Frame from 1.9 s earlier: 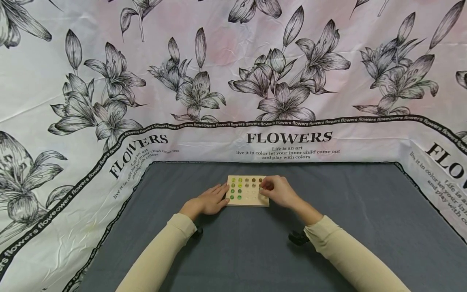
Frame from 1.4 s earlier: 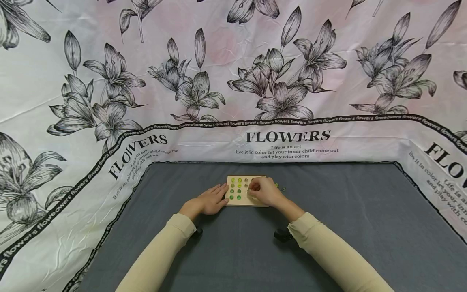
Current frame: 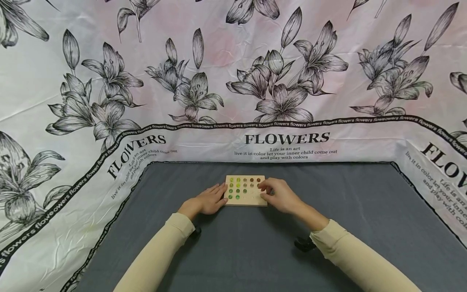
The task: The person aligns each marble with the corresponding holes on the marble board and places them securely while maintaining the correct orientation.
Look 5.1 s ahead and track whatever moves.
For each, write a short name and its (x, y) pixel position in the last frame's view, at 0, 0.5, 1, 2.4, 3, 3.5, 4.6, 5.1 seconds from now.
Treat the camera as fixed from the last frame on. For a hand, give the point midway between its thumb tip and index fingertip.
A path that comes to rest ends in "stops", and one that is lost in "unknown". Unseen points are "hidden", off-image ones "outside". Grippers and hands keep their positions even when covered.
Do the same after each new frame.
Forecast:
green glass marble: (274, 198) (274, 198) (274, 198) (272, 199) (264, 195) (257, 194) (246, 197) (245, 197)
right hand: (263, 191) (275, 193) (278, 195) (274, 198) (267, 194) (260, 194) (249, 197) (247, 198)

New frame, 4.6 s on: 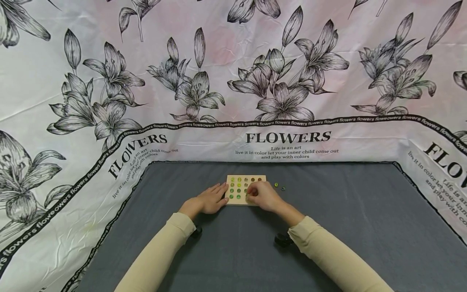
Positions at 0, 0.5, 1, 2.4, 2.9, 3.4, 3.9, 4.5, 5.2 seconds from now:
green glass marble: (277, 193) (277, 193) (277, 193) (277, 193) (274, 196) (273, 196) (266, 193) (256, 189) (254, 189)
right hand: (250, 196) (249, 197) (254, 197) (277, 193) (275, 196) (274, 196) (268, 194) (259, 189) (256, 188)

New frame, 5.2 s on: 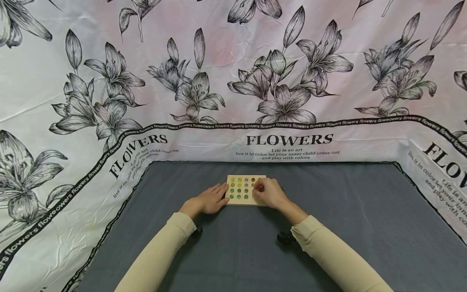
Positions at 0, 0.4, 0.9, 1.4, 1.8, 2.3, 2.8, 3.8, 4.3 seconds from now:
right hand: (256, 190) (256, 191) (257, 194) (264, 196) (275, 195) (277, 192) (273, 189) stops

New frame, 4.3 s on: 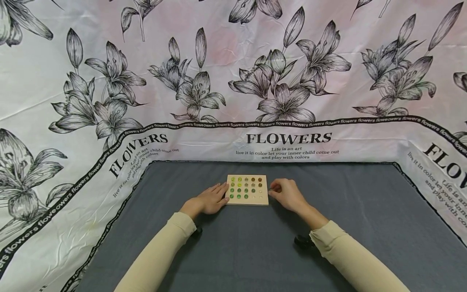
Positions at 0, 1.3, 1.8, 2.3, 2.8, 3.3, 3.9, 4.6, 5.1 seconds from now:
green glass marble: (269, 191) (254, 196) stops
dark green glass marble: hidden (283, 189) (283, 189) (283, 189) (283, 189) (283, 189) (282, 189) (268, 190) (261, 190)
right hand: (272, 190) (256, 195) (262, 196) (280, 189) (286, 188) (285, 187) (284, 189) (271, 189) (264, 190)

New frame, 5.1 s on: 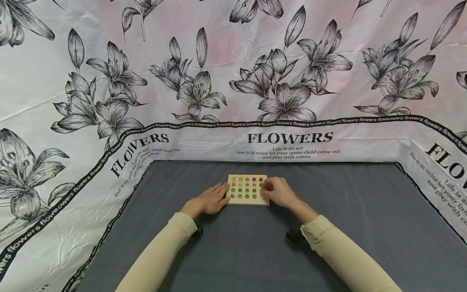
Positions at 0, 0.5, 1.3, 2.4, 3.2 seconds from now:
right hand: (265, 190) (270, 188) (282, 184) (279, 185) (276, 189)

